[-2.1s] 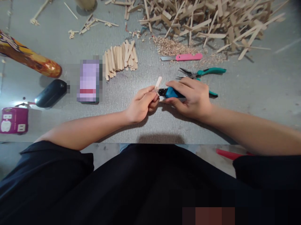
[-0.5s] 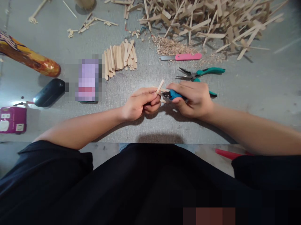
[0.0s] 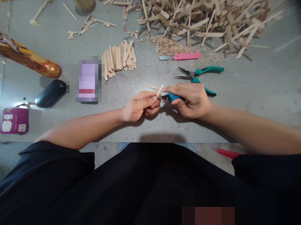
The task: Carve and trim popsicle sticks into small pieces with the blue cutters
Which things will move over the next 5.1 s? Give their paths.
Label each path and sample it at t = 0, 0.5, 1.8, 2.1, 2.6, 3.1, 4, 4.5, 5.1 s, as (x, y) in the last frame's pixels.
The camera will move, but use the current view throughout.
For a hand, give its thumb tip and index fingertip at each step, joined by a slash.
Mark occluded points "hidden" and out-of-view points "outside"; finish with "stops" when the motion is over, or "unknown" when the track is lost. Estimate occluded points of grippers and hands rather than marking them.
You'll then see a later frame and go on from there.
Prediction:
blue utility cutter: (173, 97) (172, 94) (172, 93) (172, 93) (174, 91) (173, 91) (171, 90) (171, 90) (172, 94)
notched popsicle stick: (159, 92) (157, 86) (158, 85) (158, 86) (155, 83) (155, 83) (155, 83) (155, 83) (157, 87)
left hand: (164, 96)/(151, 108) (160, 89)/(149, 102) (160, 91)/(150, 102) (162, 93)/(151, 103) (158, 87)/(149, 99) (158, 88)/(147, 98) (154, 88)/(146, 98) (155, 87)/(147, 97) (164, 88)/(151, 104)
right hand: (171, 105)/(161, 95) (166, 102)/(161, 87) (167, 101)/(161, 90) (164, 104)/(162, 86) (167, 99)/(164, 87) (167, 98)/(164, 89) (164, 97)/(163, 86) (166, 97)/(163, 88) (168, 102)/(161, 94)

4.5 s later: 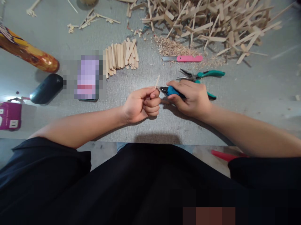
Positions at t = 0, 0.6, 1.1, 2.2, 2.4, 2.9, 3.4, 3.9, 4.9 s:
left hand: (157, 87)/(149, 98) (167, 89)/(152, 105) (160, 87)/(153, 101) (162, 84)/(154, 100) (162, 85)/(154, 100) (164, 86)/(154, 101) (163, 87)/(154, 101) (162, 85)/(154, 100) (165, 87)/(155, 104)

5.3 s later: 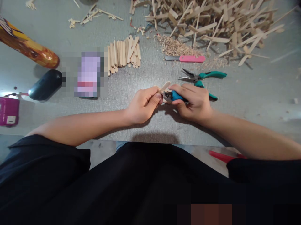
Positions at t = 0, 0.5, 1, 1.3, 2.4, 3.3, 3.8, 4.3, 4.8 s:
notched popsicle stick: (164, 88) (160, 82) (161, 82) (162, 81) (162, 80) (166, 86) (168, 91) (163, 82) (165, 86)
left hand: (169, 91)/(158, 106) (165, 84)/(158, 99) (165, 83)/(159, 99) (166, 83)/(161, 99) (166, 86)/(163, 97) (173, 92)/(166, 104) (175, 97)/(164, 110) (168, 88)/(157, 101) (169, 90)/(159, 105)
right hand: (171, 105)/(165, 91) (166, 100)/(169, 86) (172, 97)/(168, 91) (172, 97)/(168, 90) (174, 96)/(169, 92) (175, 101)/(168, 92) (174, 106)/(165, 93) (179, 106)/(169, 92) (176, 103)/(167, 92)

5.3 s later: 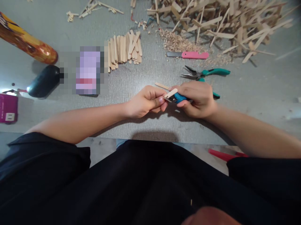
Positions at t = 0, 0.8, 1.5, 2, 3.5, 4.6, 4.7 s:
blue utility cutter: (180, 97) (186, 91) (186, 93) stops
notched popsicle stick: (171, 94) (173, 86) (174, 95) stops
left hand: (176, 101)/(162, 110) (175, 92)/(161, 94) (178, 88)/(166, 96) (175, 95)/(168, 99) (177, 90)/(164, 97) stops
right hand: (176, 108)/(165, 94) (184, 98)/(175, 93) (186, 99)/(177, 95) (186, 101)/(177, 97) (185, 100)/(179, 97) stops

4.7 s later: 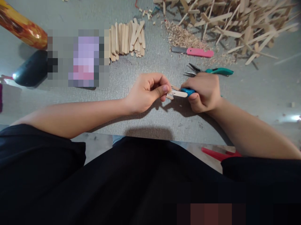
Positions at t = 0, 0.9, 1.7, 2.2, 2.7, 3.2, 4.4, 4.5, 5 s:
blue utility cutter: (188, 92) (191, 90) (188, 86) (188, 82) (189, 86) (191, 90) (187, 89) (188, 86) (189, 90)
notched popsicle stick: (178, 93) (179, 90) (178, 82) (175, 76) (177, 80) (177, 89) (175, 89) stops
left hand: (181, 86)/(166, 93) (181, 82)/(166, 92) (177, 83)/(166, 88) (173, 78)/(163, 85) (177, 80)/(166, 88) (183, 83)/(166, 91) (175, 80)/(164, 86) (177, 81)/(164, 87) (181, 78)/(165, 88)
right hand: (186, 98)/(181, 95) (189, 96)/(179, 92) (186, 90)/(182, 92) (187, 85)/(182, 87) (189, 90)/(181, 89) (189, 95)/(180, 93) (182, 92)/(184, 92) (184, 91)/(184, 90) (185, 93)/(181, 92)

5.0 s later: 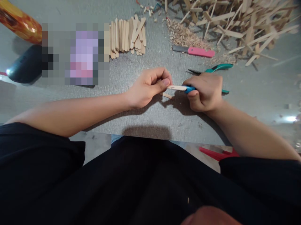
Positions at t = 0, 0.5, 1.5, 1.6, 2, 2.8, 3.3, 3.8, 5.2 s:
blue utility cutter: (190, 89) (190, 79) (186, 87) (187, 86) (184, 86) (182, 84) (180, 88) (178, 90) (179, 92)
notched popsicle stick: (176, 88) (173, 63) (170, 70) (170, 71) (169, 74) (164, 75) (165, 75) (169, 72) (170, 76)
left hand: (182, 77)/(166, 87) (173, 68)/(161, 77) (170, 74)/(158, 80) (169, 74)/(157, 80) (168, 74)/(158, 79) (171, 79)/(158, 80) (168, 75)/(158, 79) (173, 74)/(158, 80) (173, 78)/(158, 83)
right hand: (186, 93)/(181, 91) (182, 86)/(179, 80) (174, 92)/(177, 95) (174, 92)/(179, 96) (174, 93)/(174, 94) (179, 90)/(170, 86) (178, 91)/(170, 81) (176, 94)/(168, 81) (174, 98)/(167, 91)

